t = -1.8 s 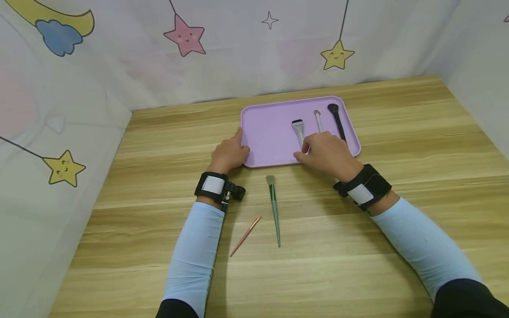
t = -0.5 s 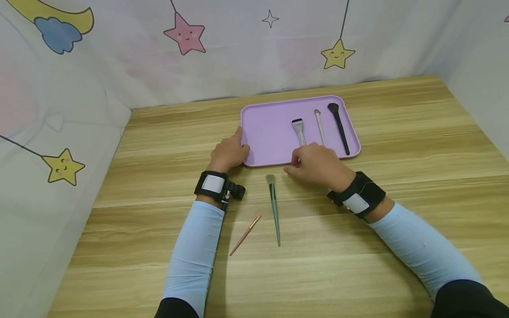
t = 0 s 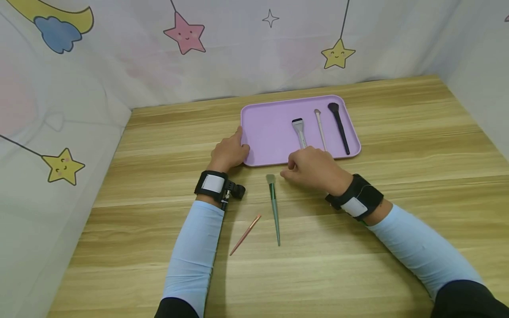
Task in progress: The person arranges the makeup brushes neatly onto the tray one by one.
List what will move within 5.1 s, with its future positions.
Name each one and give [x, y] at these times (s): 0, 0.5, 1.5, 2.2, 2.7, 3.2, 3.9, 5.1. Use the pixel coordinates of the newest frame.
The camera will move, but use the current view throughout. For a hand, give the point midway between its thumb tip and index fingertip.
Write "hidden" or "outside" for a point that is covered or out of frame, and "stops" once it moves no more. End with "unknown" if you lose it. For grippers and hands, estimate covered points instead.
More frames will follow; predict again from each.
green makeup brush: [275, 209] [275, 209] [275, 209] [275, 209] [276, 209] [282, 208] [289, 204] [289, 179]
right hand: [282, 174] [280, 177] [276, 184] [274, 189] [273, 194] [276, 195] [281, 194] [277, 170]

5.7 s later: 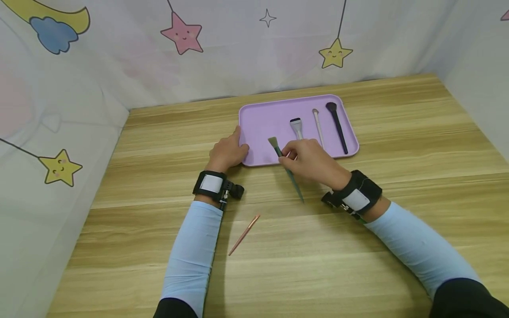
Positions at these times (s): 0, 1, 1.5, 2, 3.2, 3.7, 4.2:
green makeup brush: [288, 170] [288, 163] [288, 160] [288, 156] [285, 141] [282, 135] [280, 132]
right hand: [277, 160] [276, 152] [276, 149] [275, 143] [278, 130] [275, 125] [273, 125]

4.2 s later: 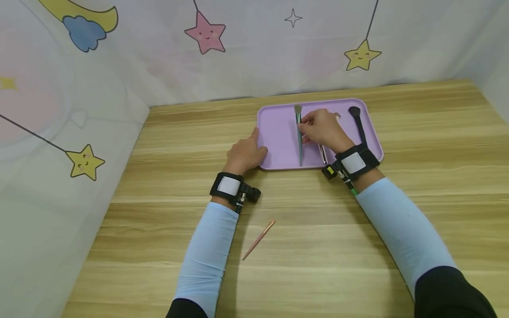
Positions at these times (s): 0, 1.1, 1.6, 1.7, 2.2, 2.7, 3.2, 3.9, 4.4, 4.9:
right hand: [294, 127] [288, 145] [278, 153] [276, 155] [268, 170] [266, 180] [264, 189] [264, 204] [262, 216] [260, 226]

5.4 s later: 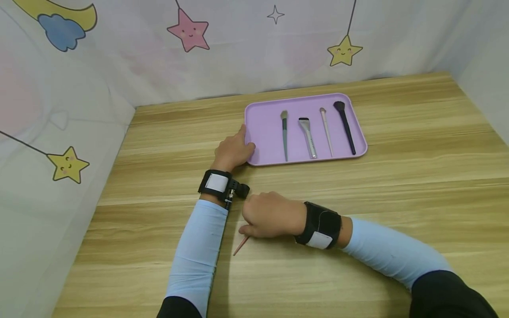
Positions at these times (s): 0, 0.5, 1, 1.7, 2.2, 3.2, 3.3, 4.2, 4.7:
thin rose-gold makeup brush: [248, 236] [246, 238] [255, 237] [262, 224] [269, 210] [272, 181] [273, 180] [275, 158] [271, 154]
right hand: [245, 228] [242, 233] [250, 233] [261, 221] [267, 208] [269, 182] [269, 180] [273, 160] [267, 156]

